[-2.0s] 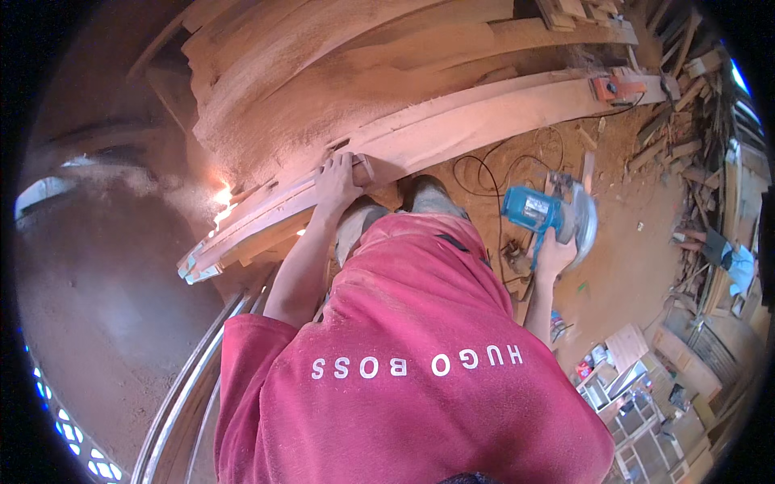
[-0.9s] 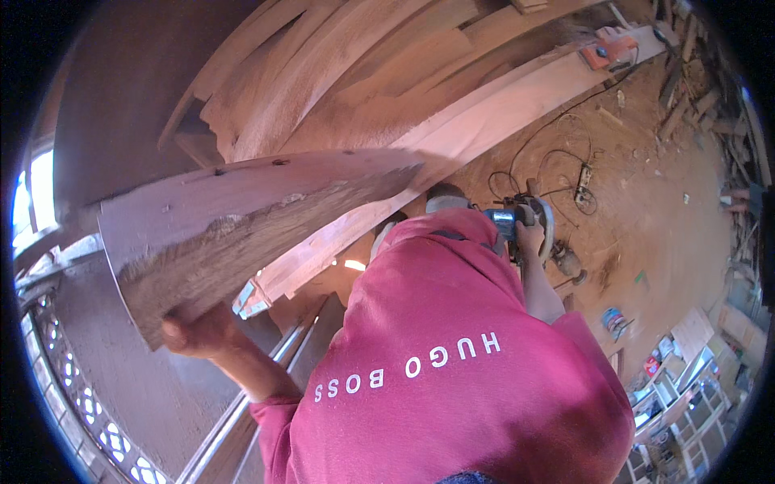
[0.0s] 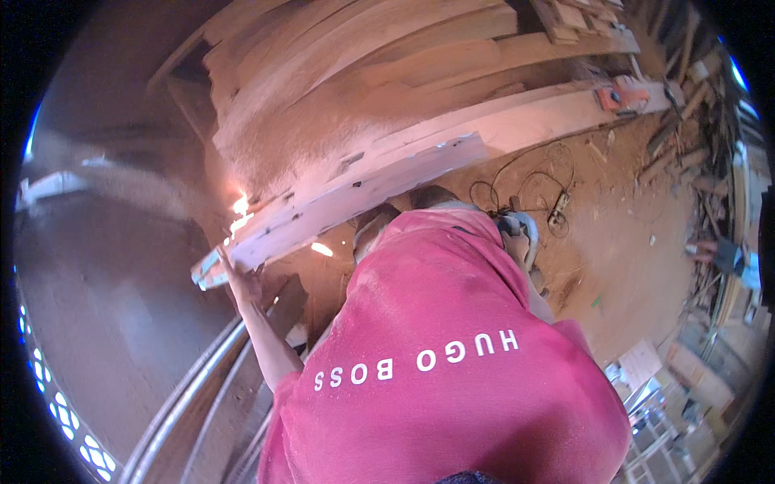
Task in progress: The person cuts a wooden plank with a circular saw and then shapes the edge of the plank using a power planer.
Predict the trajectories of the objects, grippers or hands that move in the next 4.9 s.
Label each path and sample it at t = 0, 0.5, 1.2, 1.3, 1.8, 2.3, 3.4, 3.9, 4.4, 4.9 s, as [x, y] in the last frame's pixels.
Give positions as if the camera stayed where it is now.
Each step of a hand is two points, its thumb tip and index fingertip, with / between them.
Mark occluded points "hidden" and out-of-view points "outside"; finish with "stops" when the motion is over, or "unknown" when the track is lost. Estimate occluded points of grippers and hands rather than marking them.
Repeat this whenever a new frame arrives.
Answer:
blue circular saw: [515, 230] [522, 226] [541, 232] [536, 226] [514, 186] [409, 183] [419, 186] [418, 186] [417, 188] [412, 191]
knotty wooden plank: [351, 194] [348, 201] [294, 208] [295, 210] [315, 213] stops
left hand: [209, 267]/[225, 256] [393, 205]/[374, 165] [310, 226]/[303, 197] [308, 227]/[302, 197] [333, 241]/[307, 229] [345, 218]/[351, 216] [359, 197]/[364, 202] [362, 200]/[364, 200] [361, 201]/[363, 203] [356, 205]/[359, 207]
right hand: [491, 224]/[502, 226] [508, 222]/[515, 218] [536, 231]/[539, 226] [545, 232]/[548, 227] [534, 212]/[537, 188] [442, 198]/[427, 175] [462, 201]/[439, 189] [463, 201]/[441, 190] [461, 202]/[443, 194] [455, 205]/[436, 196]

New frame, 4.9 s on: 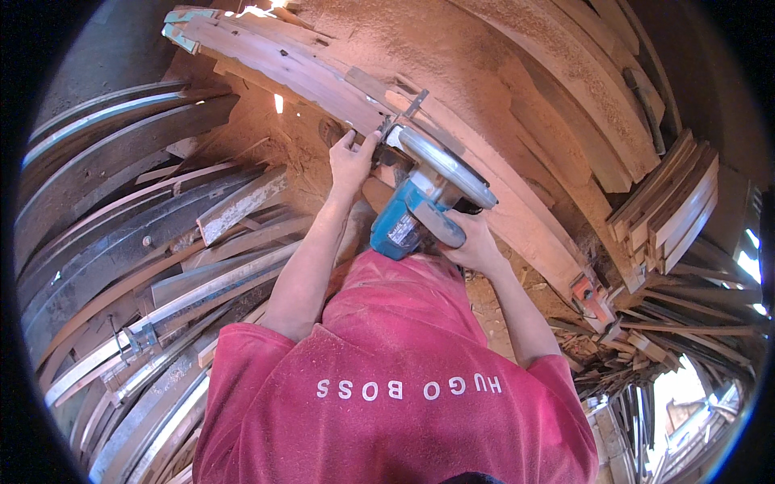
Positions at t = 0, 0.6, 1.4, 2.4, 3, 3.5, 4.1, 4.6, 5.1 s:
blue circular saw: [426, 190] [414, 181] [389, 165] [361, 151] [347, 142] [335, 134] [325, 127] [317, 122] [297, 111]
left hand: [374, 135]/[370, 136] [367, 124]/[358, 132] [338, 113]/[337, 121] [316, 99]/[307, 104] [304, 91]/[298, 97] [293, 85]/[293, 95] [283, 78]/[285, 88] [277, 77]/[270, 83] [262, 69]/[261, 76]
right hand: [441, 245]/[440, 222] [429, 237]/[425, 211] [399, 221]/[398, 193] [368, 203]/[367, 177] [349, 192]/[351, 169] [335, 183]/[338, 160] [323, 178]/[326, 154] [315, 173]/[316, 147] [295, 157]/[295, 132]

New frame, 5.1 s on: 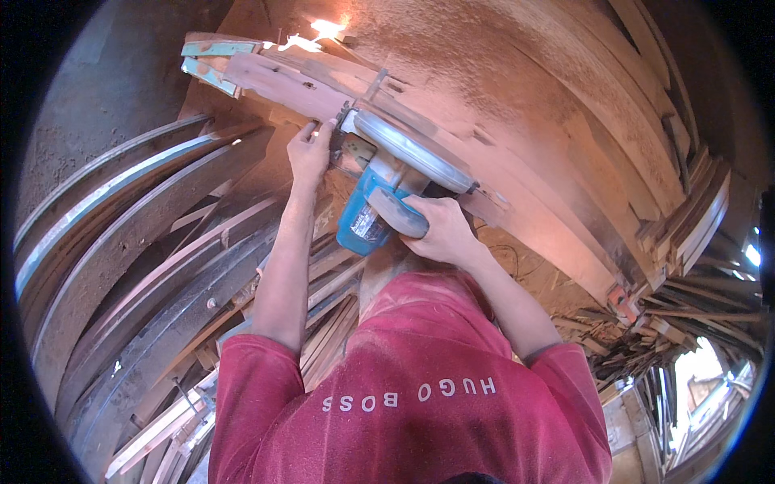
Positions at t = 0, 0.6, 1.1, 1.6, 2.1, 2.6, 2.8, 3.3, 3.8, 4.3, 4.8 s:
blue circular saw: [390, 177] [366, 163] [350, 153] [334, 144] [318, 135] [301, 130] [292, 127] [273, 121] [259, 116] [206, 93] [202, 70]
left hand: [333, 122]/[327, 125] [309, 111]/[308, 115] [290, 102]/[296, 110] [277, 94]/[281, 105] [267, 90]/[271, 98] [256, 87]/[256, 91] [251, 86]/[251, 88] [234, 84]/[237, 87] [223, 78]/[225, 80] [183, 75]/[192, 76] [123, 114]/[132, 104]
right hand: [406, 233]/[405, 209] [380, 218]/[378, 196] [360, 212]/[354, 179] [341, 201]/[335, 169] [324, 186]/[321, 166] [302, 185]/[300, 157] [292, 176]/[291, 155] [269, 173]/[267, 146] [248, 164]/[249, 138] [201, 138]/[202, 118] [197, 134]/[200, 100]

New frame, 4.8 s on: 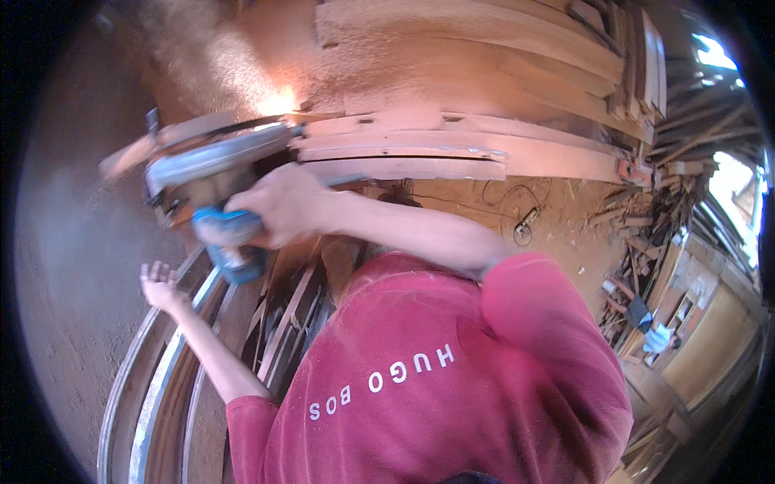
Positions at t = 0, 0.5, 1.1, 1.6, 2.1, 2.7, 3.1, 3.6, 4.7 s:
blue circular saw: [220, 194] [574, 228] [523, 279] [507, 280] [525, 288] [553, 268] [562, 263] [568, 270] [581, 272]
narrow wooden board: [369, 150] [354, 133] [336, 129] [512, 59] [588, 67] [605, 66] [611, 35] [609, 39] [603, 52]
left hand: [143, 278]/[144, 266] [390, 150]/[380, 123] [367, 128]/[359, 117] [579, 71]/[558, 66] [635, 98]/[621, 93] [645, 89]/[634, 87] [642, 69]/[633, 47] [639, 81]/[638, 54] [578, 188]/[567, 184]
right hand: [252, 245]/[235, 218] [565, 249]/[576, 238] [524, 283]/[531, 278] [514, 283]/[518, 283] [529, 280]/[530, 282] [552, 271]/[551, 274] [565, 267]/[563, 272] [572, 266]/[570, 271] [584, 267]/[585, 267]

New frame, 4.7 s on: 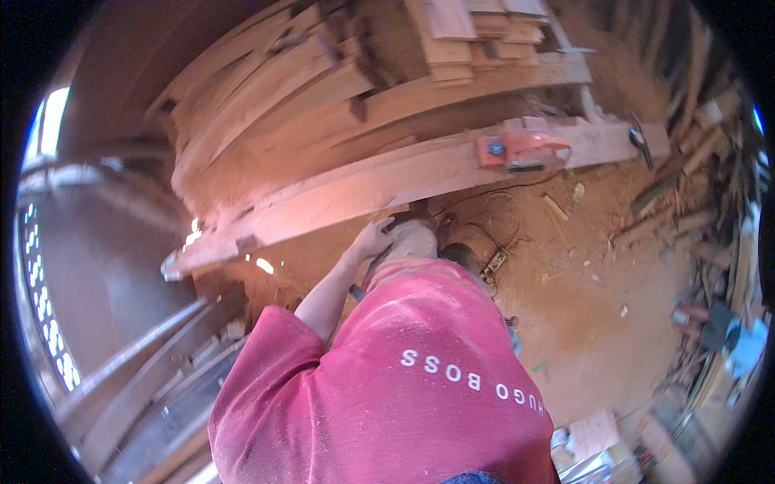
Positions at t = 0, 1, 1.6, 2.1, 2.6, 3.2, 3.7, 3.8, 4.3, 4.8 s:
blue circular saw: [515, 339] [392, 192] [398, 170] [411, 168] stops
orange power planer: [523, 148] [523, 148] [523, 148] [523, 148] [523, 148] [524, 204] [414, 241] [365, 242] [240, 209] [243, 227]
knotty wooden plank: [218, 250] [218, 250] [211, 252] [195, 276] [187, 275] [212, 270] [215, 249] [213, 249] [228, 243] [228, 243]
left hand: [395, 227]/[391, 225] [256, 254]/[261, 260] [248, 245]/[250, 253] [203, 312]/[199, 294] [196, 311]/[190, 294] [217, 294]/[227, 278] [229, 264]/[240, 258] [227, 260]/[238, 254] [267, 268]/[276, 264] [262, 260]/[267, 257]
right hand: [517, 331]/[527, 330] [412, 209]/[402, 185] [422, 176]/[413, 160] [484, 161]/[467, 135] [563, 152]/[557, 139] [554, 184]/[560, 176] [468, 221]/[468, 223] [416, 222]/[417, 229] [246, 206]/[266, 204] [246, 226]/[259, 226]

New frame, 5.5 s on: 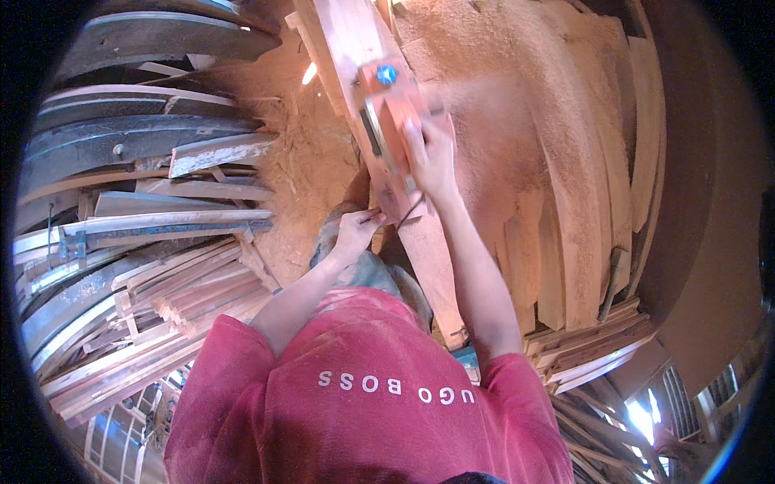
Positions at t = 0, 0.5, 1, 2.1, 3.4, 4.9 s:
orange power planer: [398, 117] [422, 192] [421, 179] outside [421, 191] [365, 27]
left hand: [381, 216]/[382, 212] [370, 214]/[379, 210] [383, 212]/[381, 213] [387, 222]/[384, 215] [376, 207]/[380, 206] [359, 210]/[363, 208]
right hand: [406, 123]/[406, 138] [433, 220]/[430, 221] [435, 207]/[431, 212] outside [436, 222]/[430, 223] outside

